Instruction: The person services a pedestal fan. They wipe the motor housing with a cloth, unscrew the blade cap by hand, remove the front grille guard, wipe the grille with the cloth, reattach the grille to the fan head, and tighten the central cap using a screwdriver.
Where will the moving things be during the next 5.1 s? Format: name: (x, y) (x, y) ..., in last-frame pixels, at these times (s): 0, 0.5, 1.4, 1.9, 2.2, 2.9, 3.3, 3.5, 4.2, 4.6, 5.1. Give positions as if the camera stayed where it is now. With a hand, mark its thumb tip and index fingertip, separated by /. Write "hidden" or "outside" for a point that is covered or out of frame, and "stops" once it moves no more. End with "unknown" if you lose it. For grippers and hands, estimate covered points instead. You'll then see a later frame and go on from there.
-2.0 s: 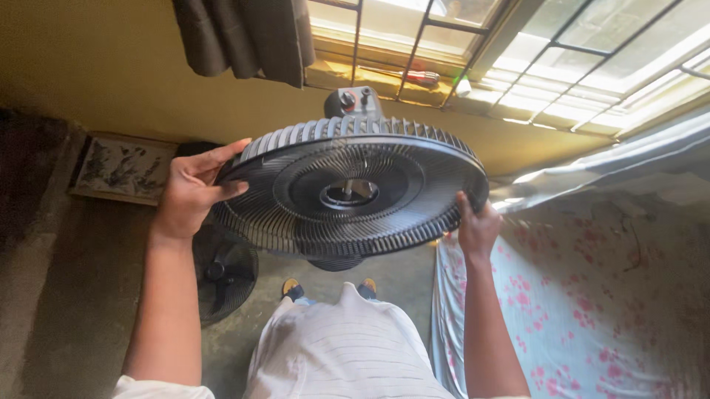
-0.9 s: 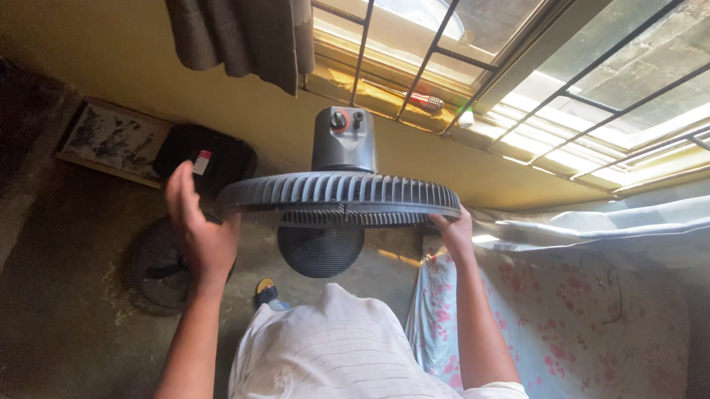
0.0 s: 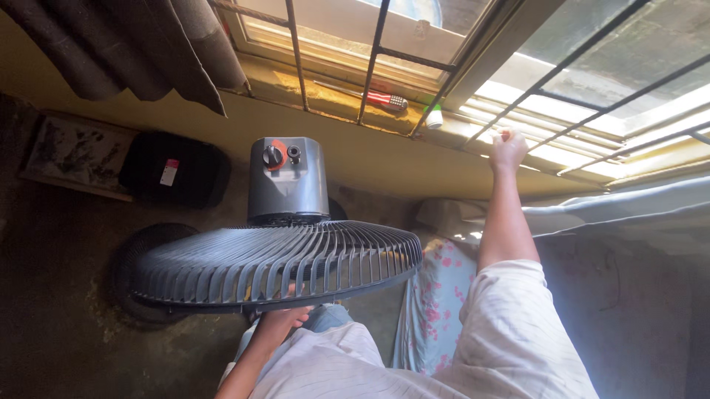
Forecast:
red-handled screwdriver: (373, 96) (373, 96) (373, 96) (373, 96) (373, 96) (372, 95) (373, 99) (392, 103) (433, 360) (344, 374) (338, 367)
left hand: (308, 304)/(304, 289) (288, 314)/(284, 304) (326, 299)/(366, 298) (337, 332)/(347, 333) (346, 336)/(344, 344) (318, 348)/(325, 354) (290, 370)/(294, 370) (296, 374)/(298, 374) (302, 338)/(309, 337) (293, 288)/(306, 279) (288, 283)/(299, 283)
right hand: (495, 127)/(501, 124) (490, 125)/(497, 128) (373, 332)/(370, 323) (352, 342)/(352, 340) (346, 350)/(351, 346) (389, 105)/(379, 91) (387, 112)/(389, 98) (405, 120)/(413, 100) (418, 376)/(415, 365) (330, 394)/(332, 362) (324, 387)/(329, 360)

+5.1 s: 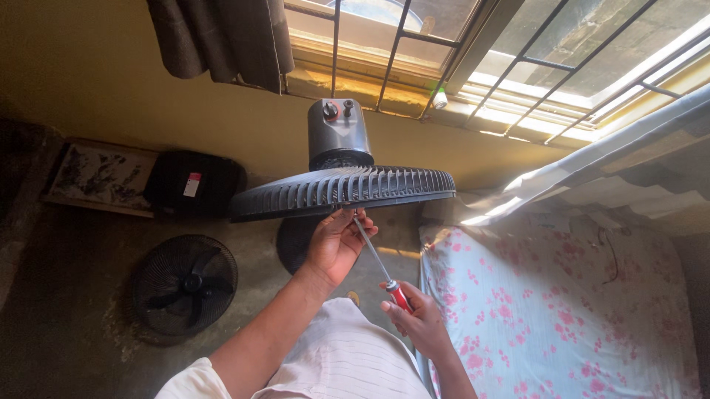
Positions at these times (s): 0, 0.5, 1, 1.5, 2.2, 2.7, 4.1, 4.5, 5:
black rear fan grille: (344, 192) (344, 192) (344, 192) (344, 192) (344, 192) (348, 187) (337, 156) (335, 152) (335, 151)
red-handled screwdriver: (393, 288) (397, 287) (391, 289) (377, 286) (377, 282) (376, 278) (362, 232) (360, 225) (359, 222)
left hand: (349, 210)/(356, 212) (354, 208)/(360, 212) (348, 211)/(355, 216) (342, 212)/(348, 212) (259, 239)/(247, 224) (257, 181)/(258, 168) (232, 133)/(233, 126) (231, 128)/(231, 120) (231, 128)/(230, 118)
right hand: (382, 305)/(381, 289) (386, 304)/(385, 288) (382, 304)/(375, 292) (370, 299)/(362, 290) (372, 289)/(362, 286) (371, 284)/(362, 280) (362, 234)/(352, 227) (359, 226)/(349, 221) (357, 222)/(348, 218)

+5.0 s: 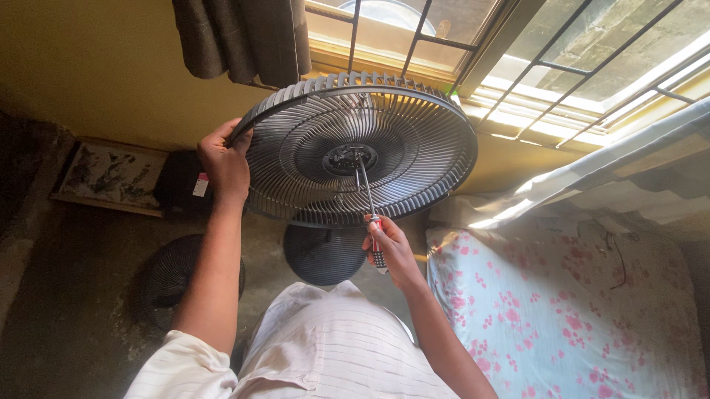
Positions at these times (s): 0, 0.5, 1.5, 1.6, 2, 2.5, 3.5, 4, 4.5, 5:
red-handled screwdriver: (375, 223) (374, 221) (371, 217) (372, 216) (367, 212) (372, 210) (371, 210) (369, 207) (370, 214) (369, 214)
left hand: (253, 128)/(252, 118) (254, 133)/(252, 124) (253, 135)/(252, 127) (255, 134)/(252, 127) (256, 136)/(252, 128) (256, 157)/(226, 136) (362, 193)/(374, 195) (363, 185)/(374, 190) (368, 193)/(376, 196) (365, 191)/(375, 195)
right hand: (373, 223)/(363, 220) (373, 223)/(363, 219) (372, 216)/(360, 217) (372, 217)/(372, 220) (376, 210)/(357, 213) (384, 208)/(362, 212) (381, 229)/(372, 219) (383, 218)/(363, 222) (383, 231)/(375, 231) (376, 231)/(376, 227)

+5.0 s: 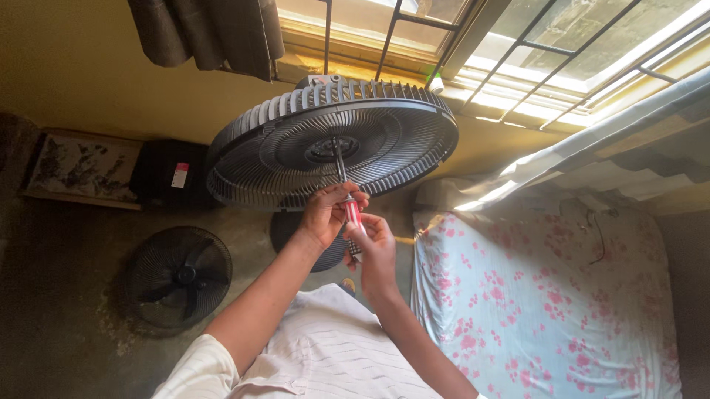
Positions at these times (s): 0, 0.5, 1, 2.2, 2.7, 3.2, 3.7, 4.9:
left hand: (346, 183)/(356, 186) (340, 189)/(353, 187) (340, 190)/(356, 190) (339, 183)/(349, 182) (339, 184)/(351, 183) (339, 178)/(347, 181) (336, 172)/(345, 177) (343, 165)/(353, 169)
right hand: (358, 224)/(358, 219) (349, 228)/(339, 224) (352, 222)/(354, 211) (346, 222)/(351, 205) (359, 212)/(334, 208) (349, 214)/(338, 209) (348, 227)/(358, 193) (360, 216)/(368, 202)

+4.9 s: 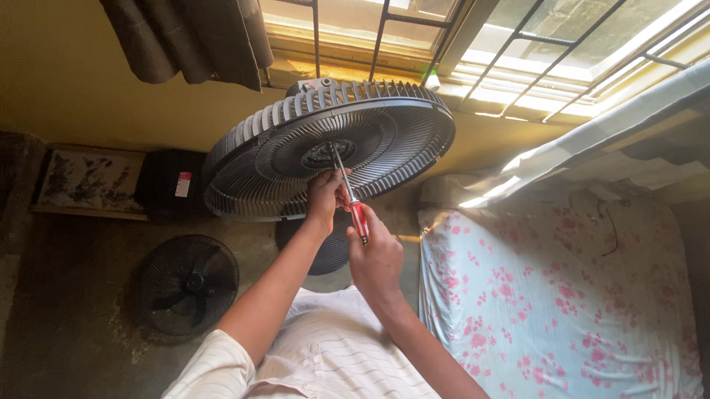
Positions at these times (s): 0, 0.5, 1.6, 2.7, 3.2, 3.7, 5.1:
left hand: (338, 171)/(349, 175) (338, 199)/(352, 203) (335, 191)/(343, 195) (339, 175)/(348, 180) (337, 176)/(345, 184) (342, 180)/(349, 193) (333, 187)/(349, 191)
right hand: (355, 225)/(364, 210) (357, 224)/(345, 231) (337, 228)/(351, 209) (348, 223)/(364, 199) (371, 206)/(355, 210) (383, 221)/(356, 218) (362, 210)/(343, 225)

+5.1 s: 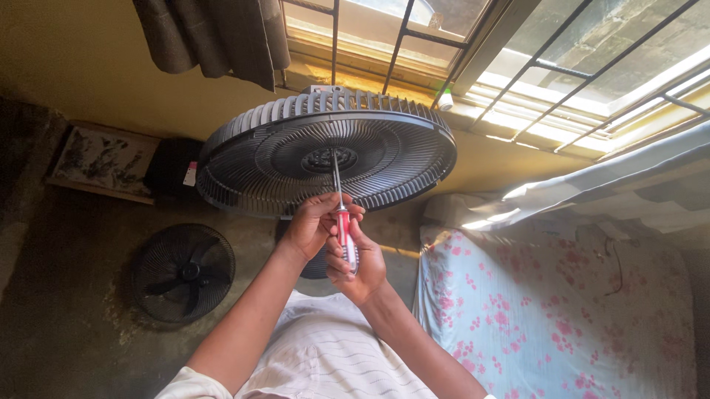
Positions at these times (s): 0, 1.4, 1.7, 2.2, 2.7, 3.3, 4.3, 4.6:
black rear fan grille: (327, 154) (335, 180) (332, 172) (331, 179) stops
red-handled screwdriver: (343, 217) (352, 245) (364, 248) (367, 262) (333, 284) (302, 300) (338, 267) (344, 259)
left hand: (333, 194)/(348, 199) (340, 203)/(348, 193) (341, 202)/(342, 184) (369, 242)/(380, 262) (343, 278)/(342, 294) (314, 297)/(314, 306) (357, 268)/(361, 259) (358, 266)/(360, 259)
right hand: (358, 220)/(337, 232) (354, 254)/(340, 257) (378, 254)/(355, 252) (379, 278)/(366, 268) (477, 143)/(475, 139) (496, 113)/(497, 113) (384, 272)/(383, 277) (365, 264)/(360, 267)

